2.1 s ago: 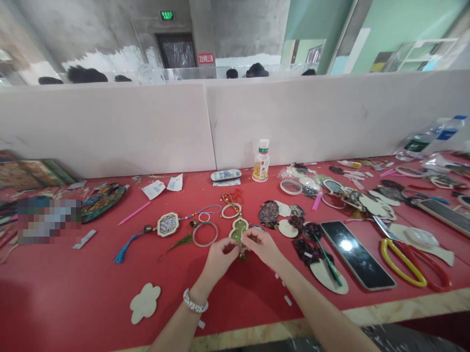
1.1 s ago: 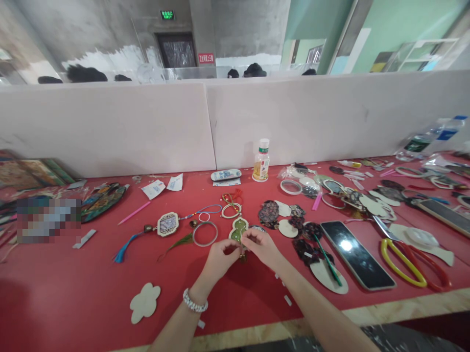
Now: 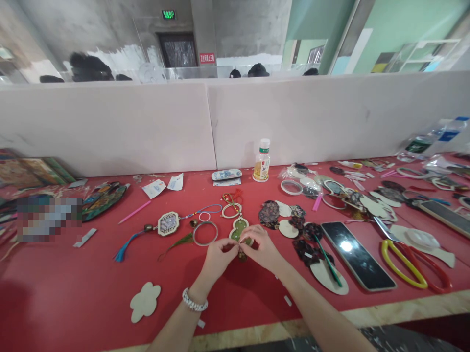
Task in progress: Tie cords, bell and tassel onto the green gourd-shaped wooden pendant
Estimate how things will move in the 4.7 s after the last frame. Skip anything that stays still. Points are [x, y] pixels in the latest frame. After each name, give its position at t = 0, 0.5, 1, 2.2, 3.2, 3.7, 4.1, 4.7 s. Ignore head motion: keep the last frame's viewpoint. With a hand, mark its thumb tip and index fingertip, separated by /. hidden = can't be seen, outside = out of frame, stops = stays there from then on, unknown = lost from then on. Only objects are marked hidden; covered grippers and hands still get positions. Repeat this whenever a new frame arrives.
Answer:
right hand: [243, 244]/[241, 243] [245, 243]/[243, 243] [245, 243]/[243, 245] [245, 243]/[244, 246] [245, 241]/[247, 242] [248, 237]/[250, 234] [253, 230]/[255, 227] [249, 234]/[252, 230]

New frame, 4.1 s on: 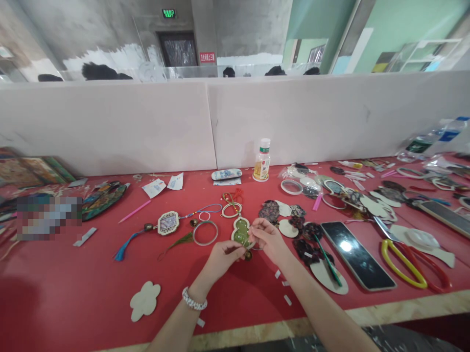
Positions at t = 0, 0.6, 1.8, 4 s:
large scissors with yellow and red handles: [405, 253] [405, 253] [405, 253] [377, 268]
left hand: [245, 249]/[247, 253] [242, 245]/[245, 248] [241, 243]/[243, 245] [237, 242]/[240, 246]
right hand: [253, 230]/[256, 226] [250, 234]/[252, 230] [251, 231]/[248, 228] [346, 259]/[336, 251]

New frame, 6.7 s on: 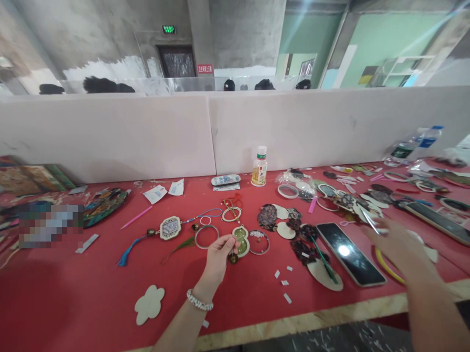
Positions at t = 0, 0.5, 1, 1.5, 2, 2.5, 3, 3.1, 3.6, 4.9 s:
left hand: [234, 239]/[235, 239] [234, 239]/[236, 237] [239, 242]/[243, 242] [245, 247]/[247, 247] stops

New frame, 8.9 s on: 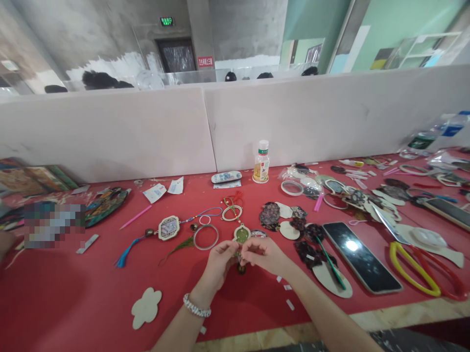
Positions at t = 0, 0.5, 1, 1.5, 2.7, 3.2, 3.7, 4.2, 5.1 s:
right hand: [244, 254]/[243, 257] [244, 254]/[244, 257] [247, 239]/[250, 245] [246, 238]/[248, 243] [244, 241]/[242, 241] [240, 249]/[235, 250] [238, 248]/[237, 251] [244, 240]/[246, 246] [239, 250]/[242, 253]

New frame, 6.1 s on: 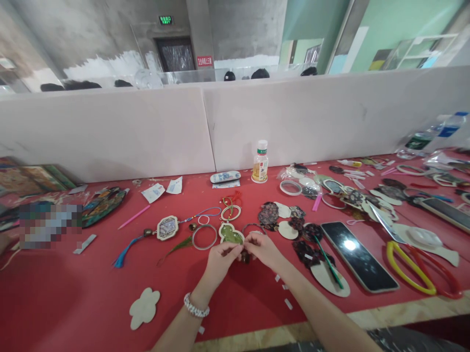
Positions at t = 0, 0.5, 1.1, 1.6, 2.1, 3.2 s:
left hand: [240, 247]/[243, 251] [235, 245]/[236, 248] [236, 246]/[239, 248] [238, 248]/[241, 249] [237, 246]/[239, 243] [241, 256]/[240, 256]
right hand: [244, 244]/[246, 247] [235, 266]/[237, 267] [239, 247]/[241, 252] [236, 256]/[238, 263] [239, 248]/[240, 256] [241, 246]/[240, 250]

